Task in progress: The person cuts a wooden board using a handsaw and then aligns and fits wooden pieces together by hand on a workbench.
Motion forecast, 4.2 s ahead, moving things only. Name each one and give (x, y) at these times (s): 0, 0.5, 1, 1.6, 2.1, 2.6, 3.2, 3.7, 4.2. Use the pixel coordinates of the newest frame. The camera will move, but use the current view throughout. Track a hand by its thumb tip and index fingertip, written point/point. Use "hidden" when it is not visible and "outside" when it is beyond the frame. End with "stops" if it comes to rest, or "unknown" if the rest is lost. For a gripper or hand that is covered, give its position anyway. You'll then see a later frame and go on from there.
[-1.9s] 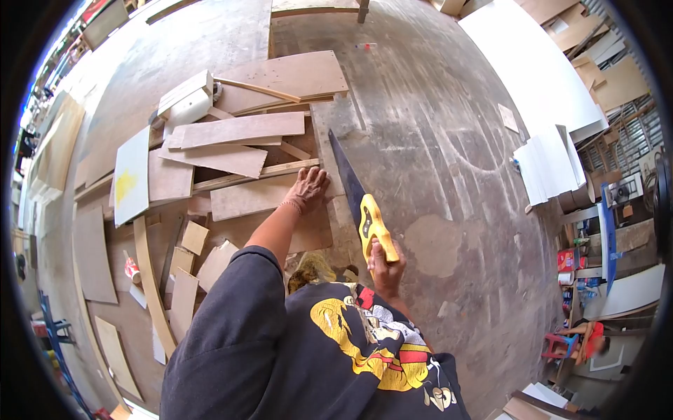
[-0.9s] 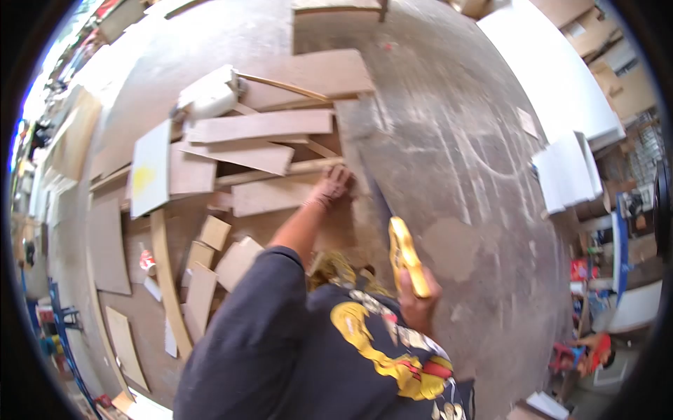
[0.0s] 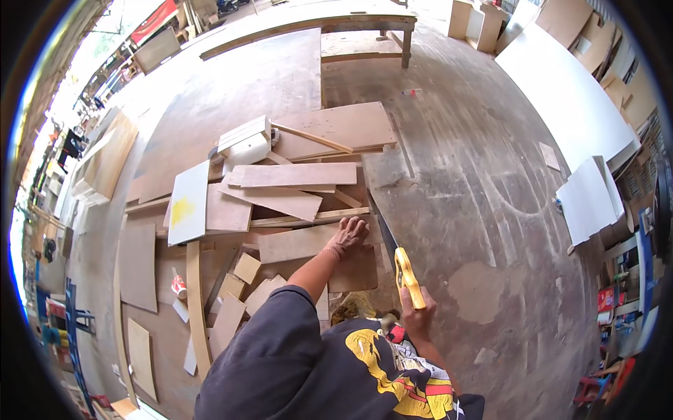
handsaw with yellow handle: (400, 257) (396, 250) (392, 249) (399, 268) (394, 253) (396, 273) (391, 277) (412, 263) (405, 266)
right hand: (403, 288)/(410, 297) (396, 281)/(404, 291) (390, 281)/(399, 292) (402, 300)/(401, 300) (397, 288)/(398, 291) (399, 307)/(398, 308) (390, 315)/(397, 313) (408, 303)/(411, 303) (405, 305)/(408, 306)

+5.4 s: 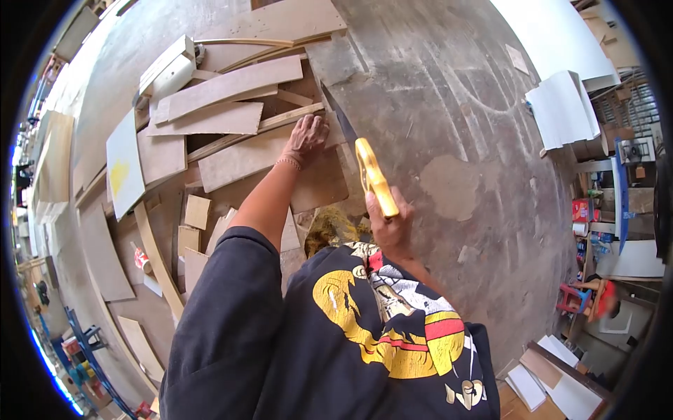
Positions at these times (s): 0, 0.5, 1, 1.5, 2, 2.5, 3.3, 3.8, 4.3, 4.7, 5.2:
handsaw with yellow handle: (363, 149) (361, 148) (365, 136) (381, 145) (373, 150) (392, 158) (392, 165) (401, 169) (409, 183) (400, 180) (428, 173)
long rectangular plywood board: (265, 150) (264, 149) (265, 150) (263, 152) (265, 155) (271, 156) (274, 160) (296, 169) (294, 176) (295, 191) (293, 195)
left hand: (335, 145)/(325, 125) (335, 145)/(326, 124) (339, 150)/(330, 127) (336, 138)/(331, 117) (333, 135)/(328, 112) (346, 140)/(329, 117) (345, 145)/(334, 132) (349, 161)/(346, 151) (347, 165)/(347, 143) (366, 171)/(340, 139) (355, 161)/(332, 142)
right hand: (371, 192)/(379, 198) (368, 193)/(377, 195) (377, 174)/(378, 179) (406, 185)/(406, 191) (386, 198)/(390, 197) (398, 211)/(401, 209) (397, 218)/(403, 218) (405, 222)/(409, 227) (417, 230)/(417, 228) (406, 229)/(408, 226) (427, 211)/(424, 211)

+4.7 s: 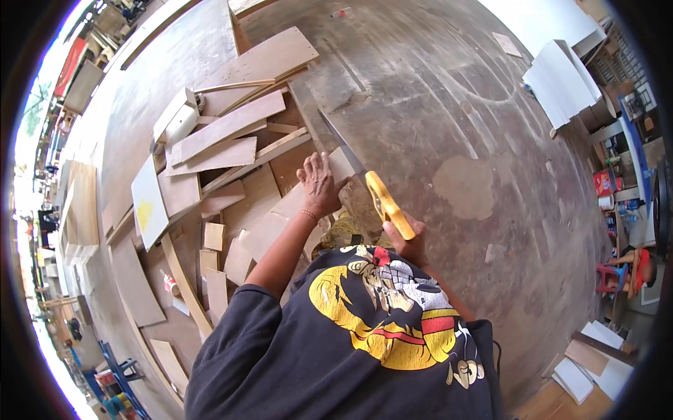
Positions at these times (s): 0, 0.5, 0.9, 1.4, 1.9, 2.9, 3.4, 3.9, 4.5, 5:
handsaw with yellow handle: (372, 180) (401, 168) (397, 164) (361, 144) (350, 136) (358, 161) (370, 158) (356, 161) (354, 161) (346, 163)
long rectangular plywood board: (291, 207) (291, 211) (282, 193) (273, 191) (274, 192) (271, 186) (272, 185) stops
left hand: (352, 180)/(324, 155) (341, 173)/(319, 160) (330, 163)/(327, 151) (327, 154)/(319, 147) (328, 154)/(319, 148) (323, 148)/(315, 142) (322, 154)/(321, 142) (325, 157)/(320, 142) (326, 156)/(323, 140) (328, 161)/(326, 144)
right hand: (387, 223)/(389, 221) (406, 204)/(405, 205) (406, 206)/(403, 207) (380, 189)/(380, 193) (369, 179)/(372, 182) (373, 200)/(376, 201) (386, 204)/(388, 205) (375, 202)/(382, 205) (371, 200)/(379, 204) (360, 202)/(369, 209)

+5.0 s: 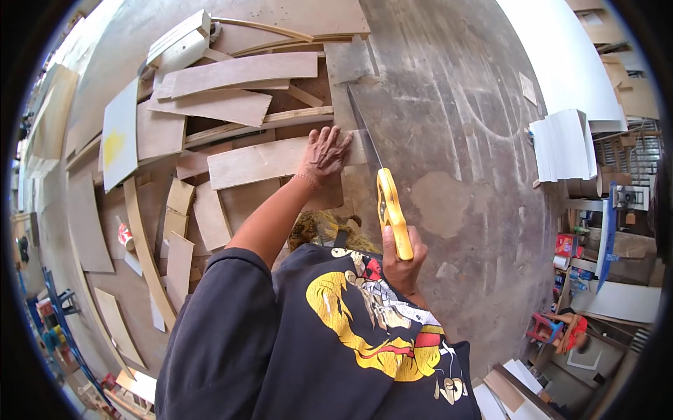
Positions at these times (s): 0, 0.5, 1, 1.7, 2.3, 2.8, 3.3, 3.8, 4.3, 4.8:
handsaw with yellow handle: (384, 177) (373, 144) (369, 141) (379, 177) (368, 153) (371, 166) (372, 169) (372, 171) (378, 176) (382, 175)
long rectangular plywood board: (279, 159) (276, 153) (270, 148) stops
left hand: (346, 153)/(349, 133) (345, 153)/(342, 130) (336, 153)/(331, 121) (338, 151)/(335, 119) unknown
right hand: (387, 226)/(392, 234) (380, 187)/(389, 201) (375, 184)/(383, 197) (383, 225)/(390, 236) (372, 193)/(377, 200) (372, 205)/(376, 211) (370, 209)/(374, 214) (371, 206)/(375, 214) (376, 216)/(379, 220) (381, 216)/(384, 216)

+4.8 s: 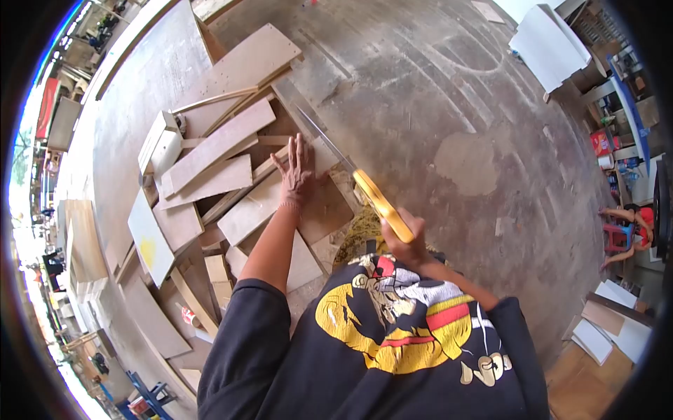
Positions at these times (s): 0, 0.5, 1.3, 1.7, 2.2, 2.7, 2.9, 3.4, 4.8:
handsaw with yellow handle: (361, 177) (363, 179) (340, 155) (333, 139) (337, 144) (334, 139) (369, 178) (368, 177) (364, 170)
right hand: (377, 215)/(380, 213) (379, 214)/(379, 210) (366, 195)/(369, 197) (353, 173)/(361, 178) (358, 184)/(363, 187) (355, 176)/(361, 178) (386, 213)/(385, 208) (383, 208)/(386, 208) (389, 210)/(393, 209)

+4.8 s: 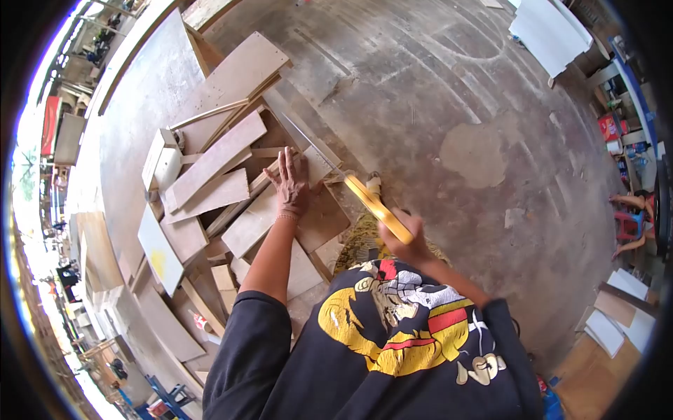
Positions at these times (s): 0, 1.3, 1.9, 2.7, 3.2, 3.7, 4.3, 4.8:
handsaw with yellow handle: (352, 183) (323, 151) (337, 168) (316, 146) (316, 148) (321, 146) (340, 170) (339, 171)
right hand: (379, 221)/(383, 220) (348, 186)/(353, 188) (364, 205)/(365, 200) (341, 181)/(343, 180) (342, 184)/(345, 183) (346, 182)/(347, 182) (370, 211)/(369, 208) (366, 210)/(369, 210)

